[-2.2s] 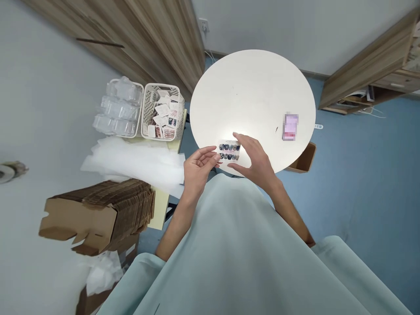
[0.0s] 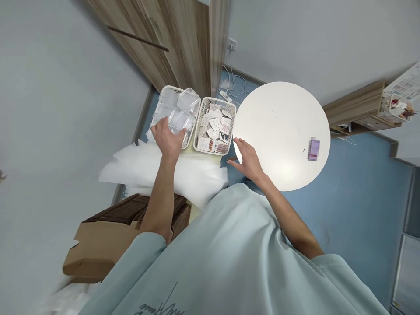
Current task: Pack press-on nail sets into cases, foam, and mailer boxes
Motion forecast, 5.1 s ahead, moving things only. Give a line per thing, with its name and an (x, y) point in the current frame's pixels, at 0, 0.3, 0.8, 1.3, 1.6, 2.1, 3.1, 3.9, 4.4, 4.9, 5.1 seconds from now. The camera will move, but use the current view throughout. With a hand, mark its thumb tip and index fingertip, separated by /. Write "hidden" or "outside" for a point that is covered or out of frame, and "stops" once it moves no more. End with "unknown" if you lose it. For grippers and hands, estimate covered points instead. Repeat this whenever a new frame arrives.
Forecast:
clear hinged plastic case: (177, 123) (177, 122) (186, 123) (273, 156) (294, 166) (307, 174) (311, 185) (306, 170) (283, 172) (246, 174) (243, 174)
left hand: (186, 129)/(170, 117) (188, 128)/(169, 115) (196, 131)/(174, 111) (270, 168)/(263, 142) (291, 176)/(286, 151) (309, 184)/(302, 164) (307, 195)/(305, 175) (298, 176)/(285, 163) (283, 177)/(272, 163) (247, 178)/(238, 169) (244, 178)/(234, 170)
right hand: (229, 160)/(232, 137) (231, 161)/(235, 138) (237, 160)/(242, 138) (279, 169)/(281, 138) (301, 178)/(295, 151) (310, 185)/(307, 159) (315, 199)/(312, 172) (319, 167)/(313, 171) (294, 164)/(287, 168) (251, 166)/(254, 157) (251, 166)/(253, 159)

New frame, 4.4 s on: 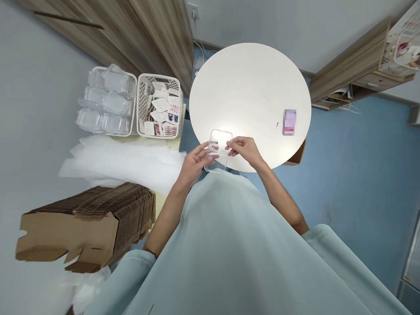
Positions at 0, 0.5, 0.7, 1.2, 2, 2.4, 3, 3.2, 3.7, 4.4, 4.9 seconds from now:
card of dark press-on nails: (214, 145) (214, 144) (214, 145) (224, 143) (236, 148) (235, 149) (234, 156) (232, 157) (235, 151) (235, 151) (221, 148)
clear hinged plastic case: (219, 151) (181, 158) (177, 158) (200, 147) (236, 140) (237, 141) (235, 146) (235, 146) (236, 150) (235, 151) (221, 147)
left hand: (214, 156)/(210, 142) (177, 161)/(173, 153) (173, 162)/(170, 154) (197, 150)/(194, 142) (230, 140)/(232, 134) (232, 141)/(232, 135) (229, 148)/(230, 141) (227, 148)/(228, 140) (229, 143)/(231, 138) (226, 148)/(224, 139) (217, 152)/(212, 146)
right hand: (225, 140)/(228, 146) (214, 150)/(218, 140) (216, 149)/(218, 142) (228, 144)/(232, 143) (246, 148)/(244, 144) (244, 149)/(242, 144) (247, 122)/(245, 130) (250, 125)/(246, 130) (245, 162)/(248, 154) (241, 158)/(243, 163) (225, 153)/(227, 158)

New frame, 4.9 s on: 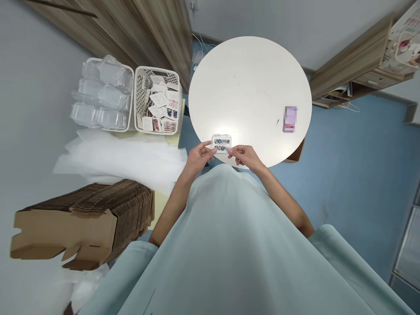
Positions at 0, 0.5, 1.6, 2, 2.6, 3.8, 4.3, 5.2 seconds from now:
white foam sheet: hidden hidden hidden hidden (109, 162) (224, 135) (253, 130) (252, 115)
left hand: (218, 149)/(213, 142) (210, 147)/(208, 145) (174, 164)/(179, 161) (143, 177)/(145, 174) (134, 170)/(121, 170) (228, 118)/(220, 111) (265, 125)/(257, 116) (245, 116)/(240, 121)
right hand: (226, 149)/(229, 155) (216, 148)/(218, 151) (159, 156)/(172, 161) (114, 176)/(133, 175) (128, 177)/(139, 176) (239, 144)/(239, 136) (263, 126)/(260, 130) (269, 115)/(259, 121)

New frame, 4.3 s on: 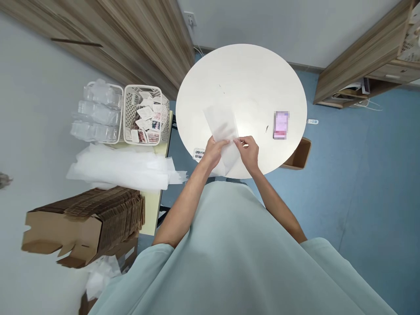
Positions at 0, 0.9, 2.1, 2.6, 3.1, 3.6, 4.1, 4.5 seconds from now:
card of dark press-on nails: (199, 155) (199, 155) (199, 155) (201, 155) (202, 155) (203, 155) (225, 160) (226, 161)
clear hinged plastic case: (199, 155) (199, 155) (199, 155) (199, 155) (201, 155) (204, 155) (225, 160) (226, 161)
white foam sheet: (224, 142) (224, 126) (229, 125) (230, 129) (228, 129) (230, 129) (231, 127) (225, 123)
left hand: (232, 137)/(229, 127) (216, 127)/(213, 132) (218, 134)/(213, 131) (218, 148)/(213, 142) (208, 145)/(207, 140) (201, 162)/(203, 150) (223, 167)/(227, 156) (223, 168)/(226, 156)
right hand: (235, 138)/(235, 141) (241, 126)/(235, 131) (237, 126)/(240, 132) (240, 141)/(243, 144) (243, 153)/(246, 153) (245, 155)/(248, 155) (248, 164)/(248, 166) (231, 167)/(230, 169)

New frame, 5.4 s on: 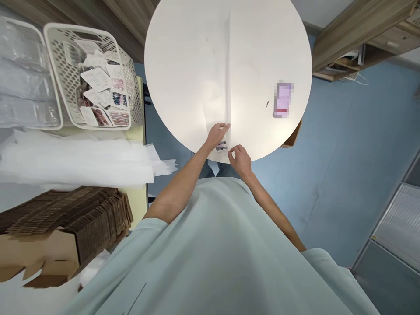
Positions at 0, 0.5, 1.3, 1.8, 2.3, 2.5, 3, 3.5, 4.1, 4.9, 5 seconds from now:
right hand: (230, 152)/(229, 152) (217, 154)/(216, 155) (225, 148)/(226, 148) (224, 146)/(227, 147) (223, 147)/(228, 148) (223, 147)/(228, 148) (222, 146)/(228, 151) (233, 153)/(224, 143) (225, 138)/(224, 136) (224, 135)/(217, 130) (223, 139)/(218, 130)

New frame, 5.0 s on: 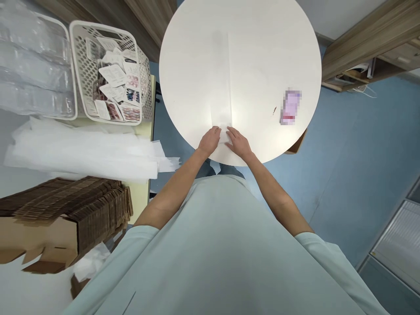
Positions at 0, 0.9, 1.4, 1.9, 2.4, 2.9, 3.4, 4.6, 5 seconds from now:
white foam sheet: (221, 93) (225, 105) (226, 108) (224, 117) (223, 113) (222, 122) (221, 126) (222, 143) (222, 135)
left hand: (217, 137)/(222, 130) (217, 138)/(214, 135) (220, 144)/(225, 135) (220, 147)/(218, 144) (218, 138)/(220, 125) (220, 150)/(221, 136) (218, 147)/(217, 141) (217, 159)/(220, 148) (219, 141)/(215, 143)
right hand: (228, 141)/(223, 132) (231, 136)/(232, 135) (227, 146)/(225, 136) (229, 146)/(229, 141) (231, 136)/(225, 127) (226, 150)/(224, 135) (226, 146)/(228, 141) (227, 159)/(224, 148) (229, 142)/(229, 141)

